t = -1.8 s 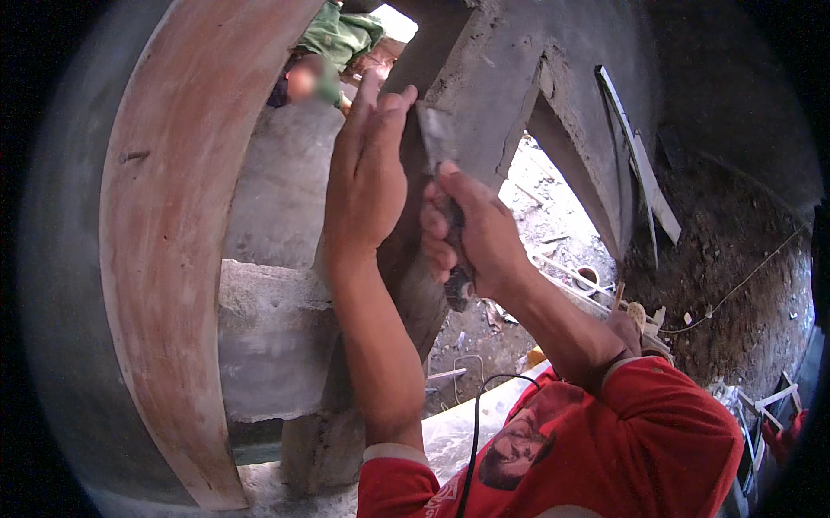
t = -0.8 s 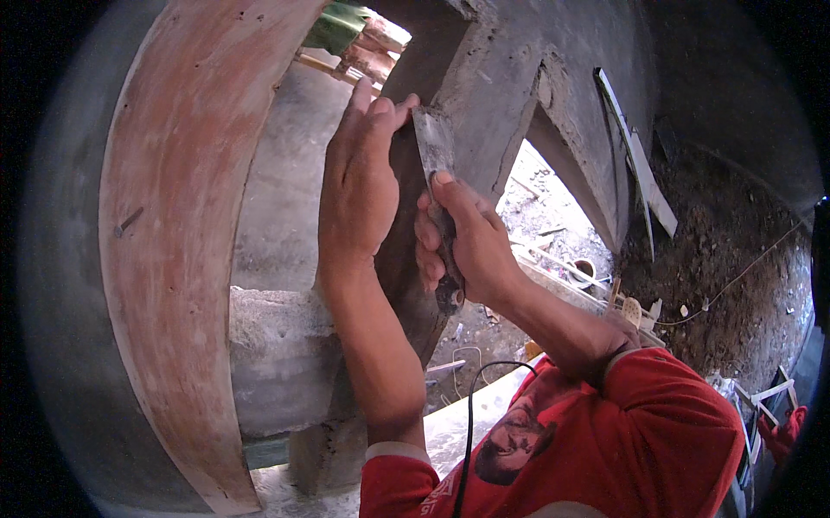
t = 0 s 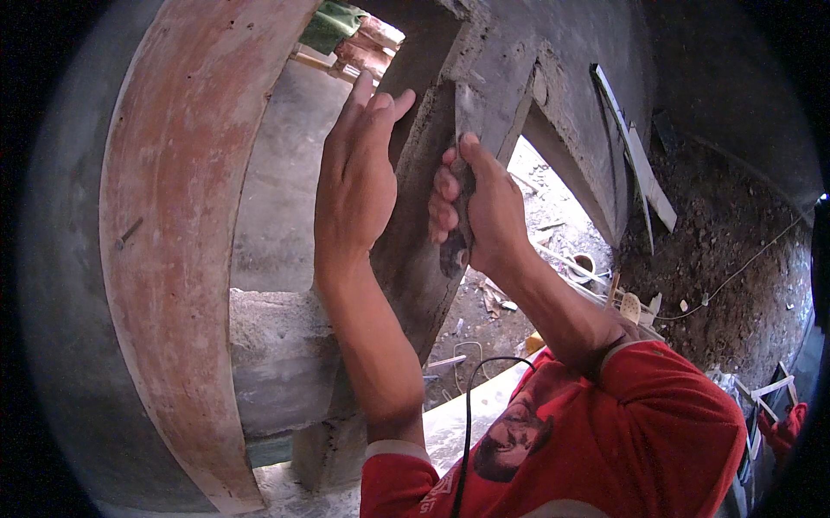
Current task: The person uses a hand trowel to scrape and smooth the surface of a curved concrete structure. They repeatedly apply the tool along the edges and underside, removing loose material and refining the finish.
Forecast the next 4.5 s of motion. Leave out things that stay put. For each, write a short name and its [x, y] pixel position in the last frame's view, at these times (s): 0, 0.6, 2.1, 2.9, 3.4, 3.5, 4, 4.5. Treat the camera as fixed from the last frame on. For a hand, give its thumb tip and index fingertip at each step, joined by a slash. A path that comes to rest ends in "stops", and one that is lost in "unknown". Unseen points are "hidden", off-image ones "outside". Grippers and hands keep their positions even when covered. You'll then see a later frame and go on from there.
metal scraper trowel with dark handle: [463, 162] [464, 140] [470, 101] [486, 76] [529, 94] [493, 154] [566, 190] [620, 140]
left hand: [386, 107]/[401, 89] [398, 113]/[415, 80] [404, 61]/[416, 51] [424, 67]/[422, 41] [408, 77]/[430, 51] [418, 69]/[415, 43] [540, 169]/[524, 108] [573, 193]/[566, 165]
right hand: [471, 136]/[445, 160] [468, 114]/[449, 136] [474, 77]/[453, 96] [487, 55]/[471, 67] [527, 72]/[512, 81] [503, 121]/[488, 137] [565, 168]/[559, 190] [614, 126]/[595, 137]

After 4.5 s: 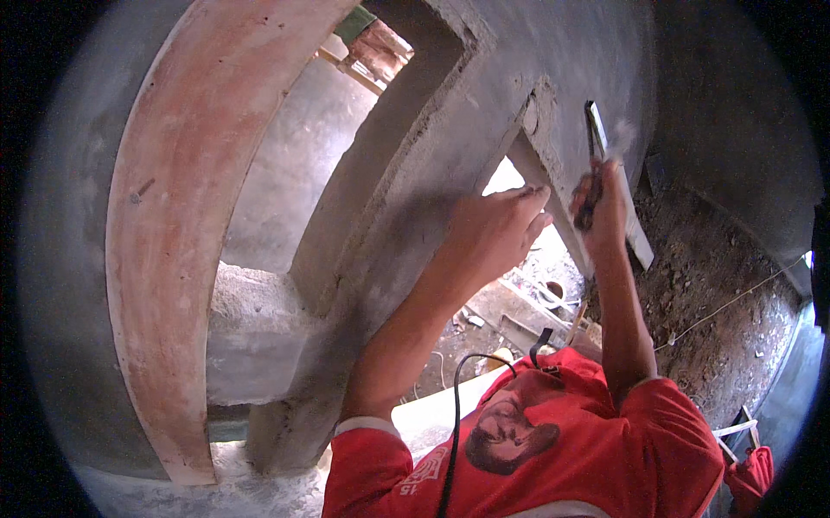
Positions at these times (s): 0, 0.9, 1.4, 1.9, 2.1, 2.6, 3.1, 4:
metal scraper trowel with dark handle: [600, 175] [469, 148] [505, 187] [531, 218] [499, 231] [521, 239] [541, 260] [343, 348]
left hand: [545, 217]/[543, 191] [411, 47]/[435, 57] [555, 190]/[503, 120] [452, 369]/[434, 341] [364, 376]/[328, 369] [408, 339]/[381, 313] [456, 353]/[456, 319] [332, 441]/[316, 431]
right hand: [597, 161]/[578, 169] [476, 132]/[449, 153] [539, 182]/[529, 189] [542, 251]/[534, 235] [509, 250]/[493, 241] [525, 256]/[507, 234] [538, 287]/[530, 251] [362, 355]/[331, 336]

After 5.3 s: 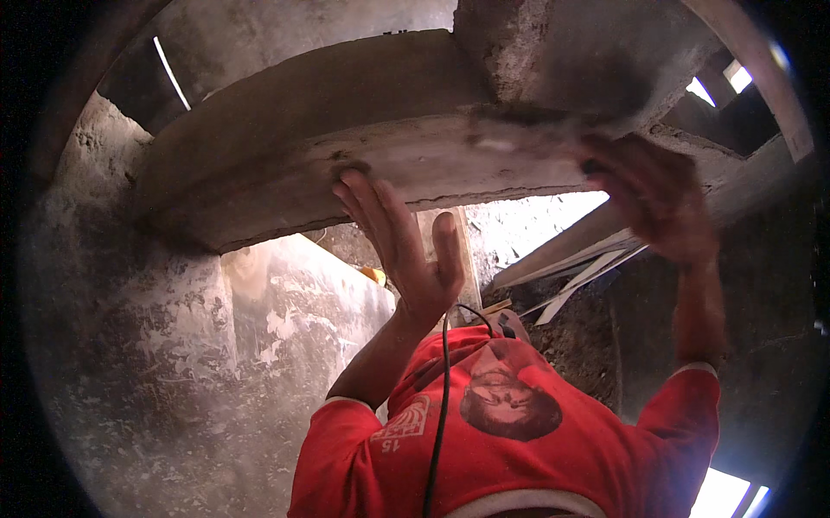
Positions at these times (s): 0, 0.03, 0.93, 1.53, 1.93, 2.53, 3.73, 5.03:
metal scraper trowel with dark handle: [571, 145] [549, 149] [601, 122] [563, 125] [559, 116] [600, 102] [599, 131] [581, 123]
left hand: [446, 219]/[377, 177] [444, 218]/[376, 176] [396, 227]/[329, 195] [390, 231]/[326, 201] [390, 236]/[328, 200] [358, 256]/[297, 218] [342, 291]/[308, 242] [342, 279]/[303, 227]
right hand: [617, 177]/[598, 134] [608, 180]/[586, 139] [635, 149]/[619, 103] [613, 155]/[593, 107] [595, 149]/[575, 99] [629, 136]/[610, 86] [618, 167]/[602, 112] [593, 158]/[578, 100]

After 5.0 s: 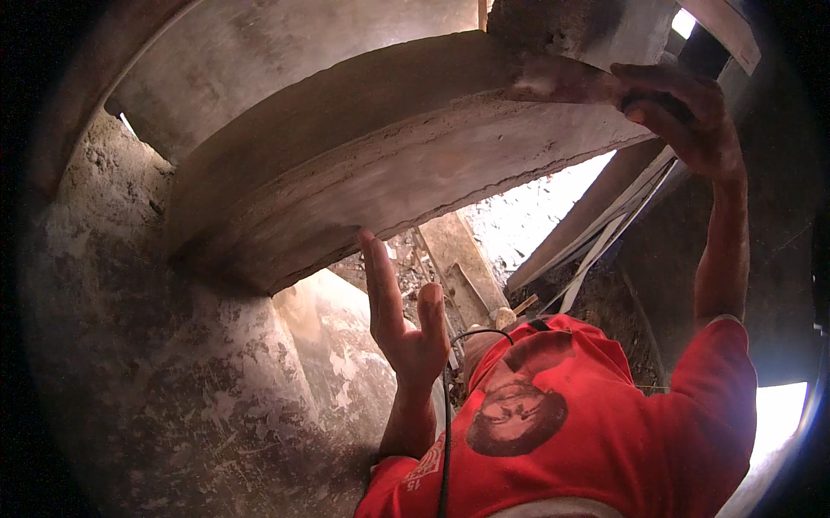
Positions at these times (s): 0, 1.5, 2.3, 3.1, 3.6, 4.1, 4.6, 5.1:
metal scraper trowel with dark handle: [610, 91] [467, 147] [497, 95] [501, 91] [466, 106] [431, 138] [410, 150] [377, 214]
left hand: [429, 285]/[372, 243] [403, 288]/[340, 257] [375, 300]/[305, 275] [363, 296]/[300, 276] unknown
right hand: [623, 115]/[605, 73] [525, 144]/[486, 111] [543, 112]/[507, 69] [548, 116]/[513, 78] [503, 129]/[465, 91] [479, 160]/[444, 125] [468, 162]/[433, 127] [429, 202]/[394, 172]

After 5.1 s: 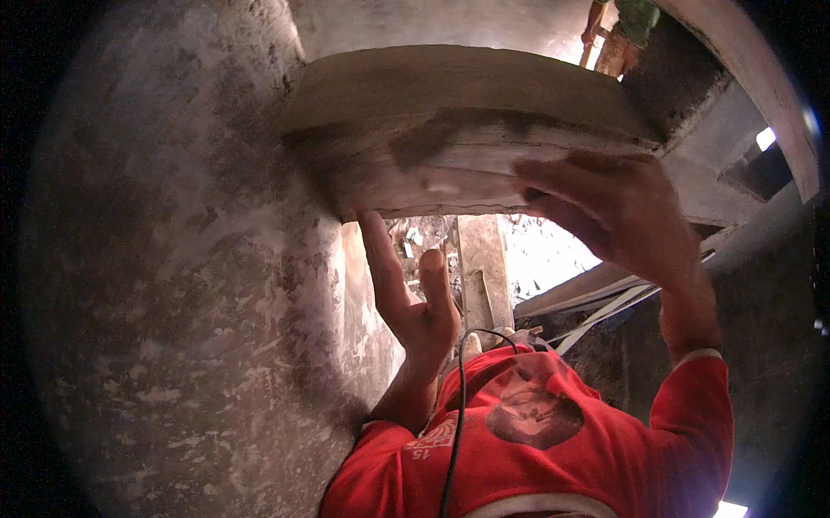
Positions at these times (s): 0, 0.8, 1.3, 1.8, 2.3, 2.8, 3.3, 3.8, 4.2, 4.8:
metal scraper trowel with dark handle: [506, 189] [493, 150] [527, 128] [503, 113] [415, 153] [407, 171] [430, 98] [425, 177] [574, 260] [626, 286]
left hand: [432, 253]/[369, 214] [433, 251]/[367, 215] [434, 254]/[361, 219] [441, 252]/[362, 220] [437, 252]/[358, 221] [435, 252]/[353, 223] [443, 252]/[361, 222] [430, 273]/[357, 239] [409, 244]/[335, 214] [533, 204]/[501, 161]
right hand: [553, 200]/[539, 162] [533, 174]/[517, 137] [561, 162]/[549, 120] [535, 152]/[523, 104] [470, 177]/[450, 145] [443, 184]/[436, 148] [458, 132]/[450, 98] [460, 188]/[447, 152] [587, 274]/[584, 248] [633, 295]/[631, 285]

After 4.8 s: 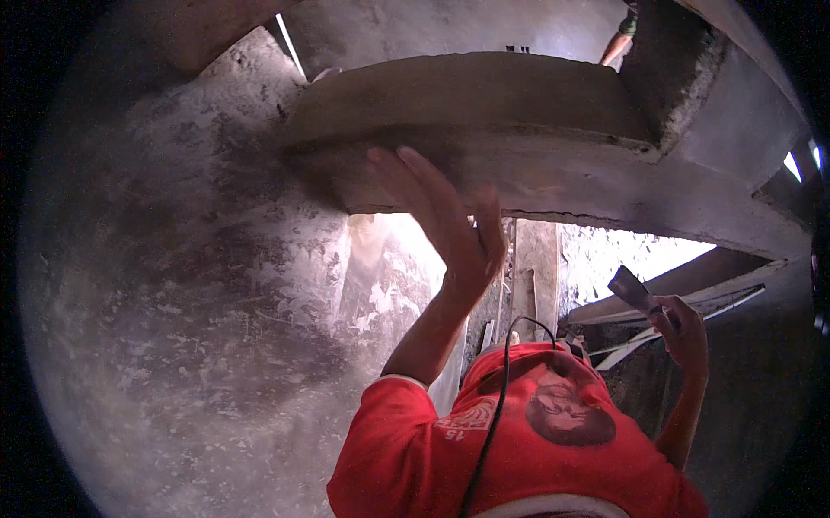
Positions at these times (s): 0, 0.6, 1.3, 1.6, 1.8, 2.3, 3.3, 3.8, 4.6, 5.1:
metal scraper trowel with dark handle: [648, 304] [637, 304] [736, 258] [746, 221] [686, 183] [595, 155] [606, 132] [512, 159] [514, 209] [749, 267]
left hand: [518, 204]/[475, 160] [618, 259]/[628, 228] [626, 260]/[640, 226] [589, 197]/[561, 145] [618, 268]/[633, 237] [525, 212]/[486, 168] [518, 211]/[476, 169] [517, 210]/[473, 171] [349, 183]/[306, 157] [598, 273]/[620, 239]
right hand: [653, 316]/[655, 303] [646, 318]/[648, 305] [743, 294]/[741, 251] [762, 254]/[759, 200] [721, 223]/[714, 164] [662, 192]/[625, 143] [658, 177]/[618, 120] [582, 181]/[536, 136] [560, 225]/[519, 182] [765, 298]/[758, 261]

